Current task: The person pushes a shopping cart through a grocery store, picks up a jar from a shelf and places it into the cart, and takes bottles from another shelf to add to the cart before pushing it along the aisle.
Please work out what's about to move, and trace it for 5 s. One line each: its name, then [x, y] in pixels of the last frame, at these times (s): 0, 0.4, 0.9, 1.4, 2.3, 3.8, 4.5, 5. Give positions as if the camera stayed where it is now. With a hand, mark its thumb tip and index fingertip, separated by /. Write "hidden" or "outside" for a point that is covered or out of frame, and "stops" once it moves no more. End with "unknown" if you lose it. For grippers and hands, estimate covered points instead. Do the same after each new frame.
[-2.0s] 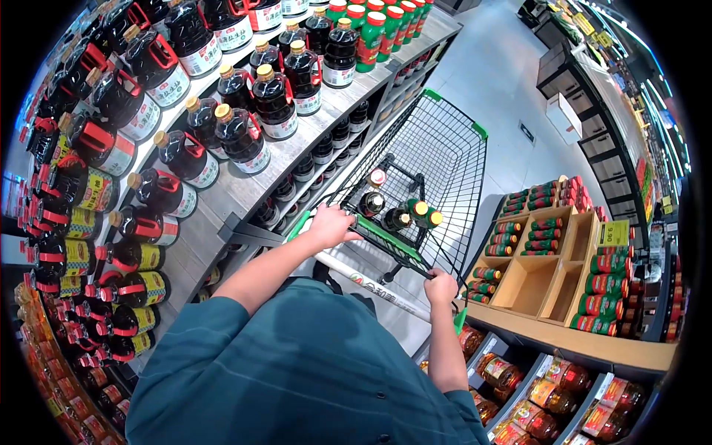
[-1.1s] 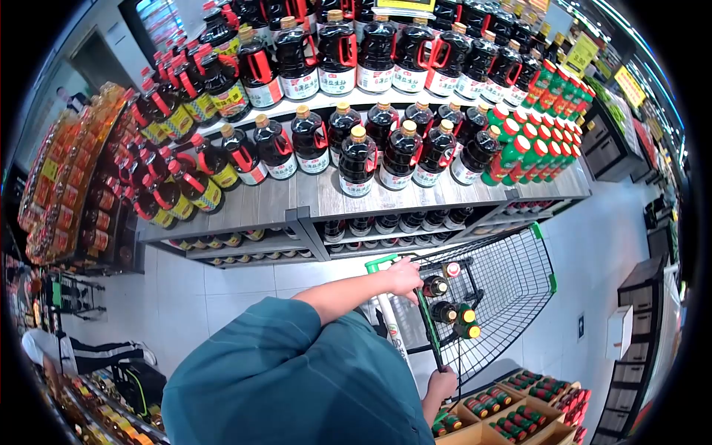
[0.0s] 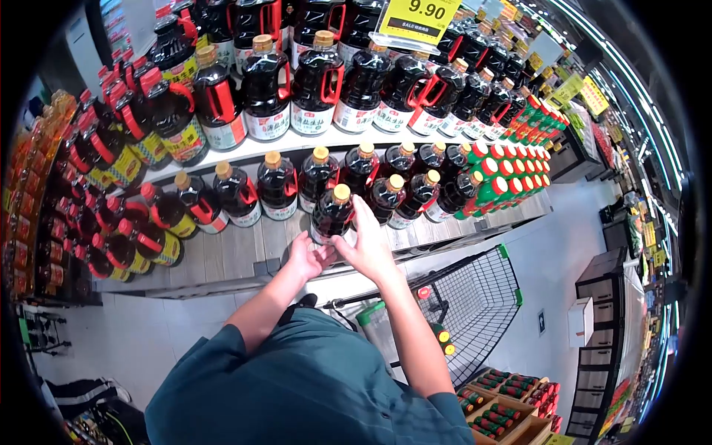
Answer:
black wire shopping cart with green trim: [451, 311] [451, 311] [451, 311] [451, 311] [455, 328] [473, 328] [490, 302] [510, 290]
dark soy sauce jug with red handle: [333, 215] [332, 219] [353, 242] [478, 349] [457, 365] [508, 303] stops
left hand: [305, 232]/[313, 237] [311, 223]/[326, 232] [342, 228]/[361, 240] [441, 325]/[437, 337] [432, 367]/[426, 363] [420, 347]/[423, 335] [450, 322]/[446, 308] [475, 302]/[470, 289]
right hand: [338, 238]/[359, 196] [322, 218]/[343, 188] [334, 247]/[365, 229] [501, 346]/[497, 347] [440, 358]/[448, 357] [437, 390]/[445, 387] [461, 366]/[462, 370] [483, 345]/[484, 351]

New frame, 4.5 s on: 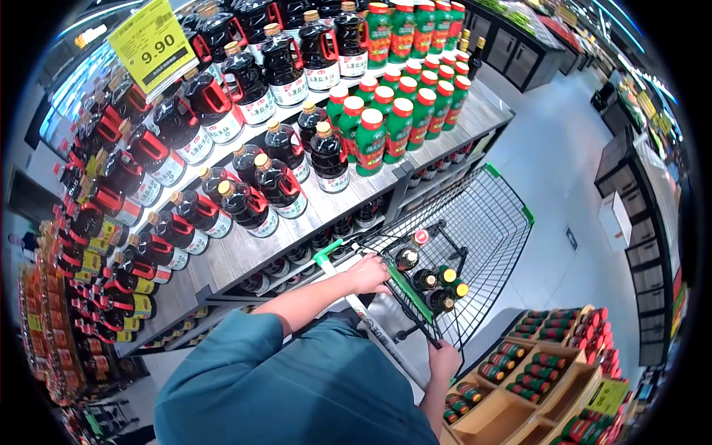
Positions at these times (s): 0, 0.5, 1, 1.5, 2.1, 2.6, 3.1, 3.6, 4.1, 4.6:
black wire shopping cart with green trim: [445, 254] [469, 229] [469, 212] [451, 200] [451, 200] [451, 200] [451, 200] [451, 200] [466, 200] [481, 198]
dark soy sauce jug with red handle: [249, 209] [249, 209] [249, 209] [246, 208] [245, 206] [248, 204] [262, 196] [264, 201] stops
dark soy sauce jug with red handle: [280, 186] [280, 186] [280, 186] [280, 186] [282, 188] [285, 186] [295, 177] stops
left hand: [387, 296]/[380, 280] [420, 262]/[410, 248] [416, 222]/[416, 215] [258, 223]/[228, 218] [265, 216]/[231, 211] [267, 214]/[234, 209] [281, 205]/[247, 201] [290, 220]/[258, 223] [400, 210]/[404, 200] [416, 224]/[415, 205]
right hand: [430, 341]/[437, 345] [456, 308]/[463, 315] [461, 304]/[474, 297] [312, 199]/[309, 170] [288, 186]/[293, 181] [293, 180]/[296, 178] [305, 195]/[311, 162] [414, 220]/[416, 201] [455, 289]/[467, 283] [459, 286]/[468, 288]

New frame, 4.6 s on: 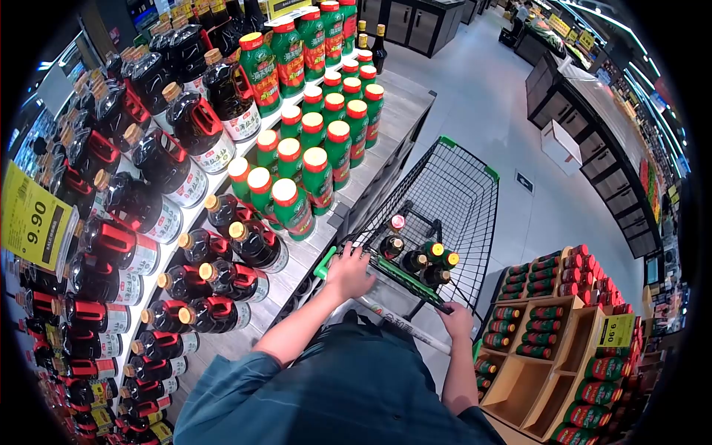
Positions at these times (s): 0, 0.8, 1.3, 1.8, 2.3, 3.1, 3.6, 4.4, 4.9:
black wire shopping cart with green trim: [434, 228] [438, 212] [460, 199] [486, 184] [499, 168] [499, 143] [495, 123] [495, 104] [500, 96]
left hand: [373, 277]/[366, 255] [387, 270]/[379, 250] [406, 252]/[397, 233] [430, 227]/[423, 212] [445, 204]/[438, 195] [458, 176]/[445, 166] [463, 162]/[451, 153] [470, 146]/[463, 139] [483, 132]/[474, 129]
right hand: [438, 310]/[446, 306] [449, 305]/[455, 303] [462, 284]/[468, 285] [480, 260]/[485, 261] [491, 238]/[494, 238] [498, 208]/[499, 207] [503, 194]/[502, 191] unknown

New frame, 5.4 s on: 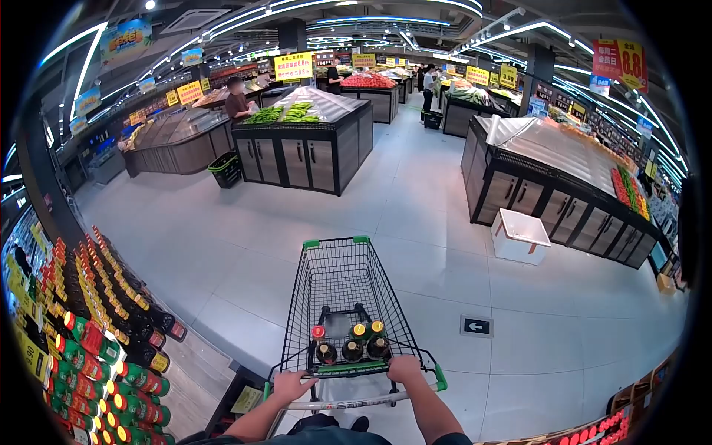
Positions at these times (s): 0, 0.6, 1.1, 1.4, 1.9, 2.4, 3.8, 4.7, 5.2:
black wire shopping cart with green trim: [345, 314] [329, 288] [302, 272] [292, 274] [278, 270] [273, 256] [261, 260] [255, 273] [255, 273]
green bottle with red and yellow cap: [358, 333] [358, 333] [358, 333] [358, 333] [358, 333] [358, 333] [266, 247] [175, 346] [151, 425]
left hand: [317, 382]/[306, 378] [308, 348]/[296, 346] [297, 317]/[286, 323] [290, 310]/[281, 317] [284, 304]/[276, 310] [280, 276]/[273, 286] [281, 267]/[279, 275] [190, 376]/[190, 368] [166, 438]/[159, 426]
right hand: [393, 372]/[394, 370] [377, 334]/[378, 334] [363, 303]/[360, 299] [353, 291]/[349, 289] [340, 276]/[335, 274] [314, 254]/[319, 257] [274, 248]/[269, 246] [175, 332]/[164, 328] [155, 417]/[143, 420]

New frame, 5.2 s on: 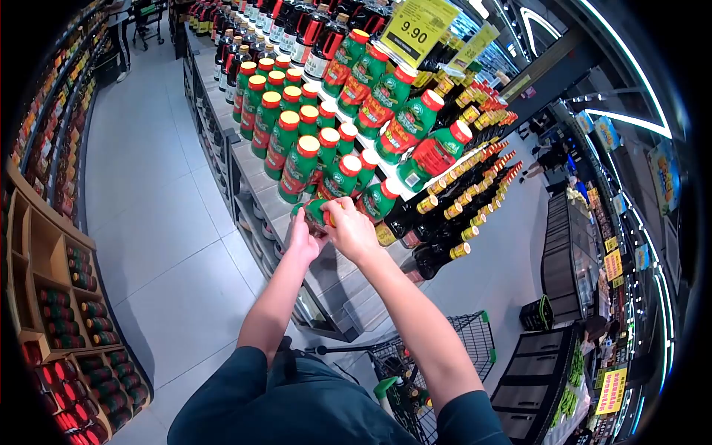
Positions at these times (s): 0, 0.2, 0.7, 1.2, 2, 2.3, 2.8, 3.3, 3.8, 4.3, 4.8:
black wire shopping cart with green trim: [439, 367] [439, 367] [439, 367] [439, 367] [448, 381] [449, 378] [452, 374] [466, 354] [477, 330] [489, 314] [505, 299]
green bottle with red and yellow cap: [319, 215] [320, 199] [320, 191] [320, 198] stops
left hand: [302, 208]/[318, 205] [302, 196]/[317, 194] [299, 192]/[321, 204] [295, 191]/[302, 208] [431, 407]/[430, 401] [418, 401]/[411, 396] [426, 391]/[419, 388] [446, 361]/[440, 361] [461, 338]/[456, 338] [478, 323]/[472, 324] [490, 310]/[484, 309]
right hand: [328, 228]/[328, 208] [329, 210]/[325, 185] [331, 255]/[332, 225] [426, 388]/[434, 380] [431, 406]/[434, 401] [426, 434]/[429, 427] [417, 432]/[420, 426] [443, 405]/[446, 403] [460, 380]/[465, 379] [478, 360]/[483, 361] [496, 343]/[500, 344]

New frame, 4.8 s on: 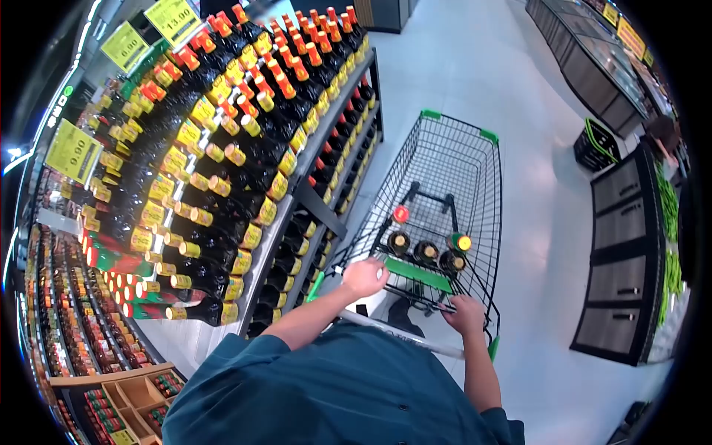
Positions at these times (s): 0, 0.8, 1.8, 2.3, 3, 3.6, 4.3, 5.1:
black wire shopping cart with green trim: [434, 217] [453, 148] [438, 84] [440, 62] [433, 53] [417, 36] stops
dark glass bottle with red cap and yellow label: [356, 31] [356, 31] [356, 31] [356, 31] [356, 31] [356, 31] [359, 32] [413, 23]
left hand: [385, 271]/[380, 271] [415, 190]/[410, 195] [424, 107]/[420, 114] [429, 83]/[426, 90] [420, 57]/[417, 57] [358, 43]/[365, 47] [354, 42]/[367, 52] [398, 36]/[410, 39]
right hand: [442, 308]/[453, 305] [472, 227]/[480, 222] [472, 134]/[479, 131] [473, 101]/[479, 98] [470, 88]/[469, 86] [361, 16]/[357, 8] [346, 20]/[349, 22] [412, 3]/[414, 7]

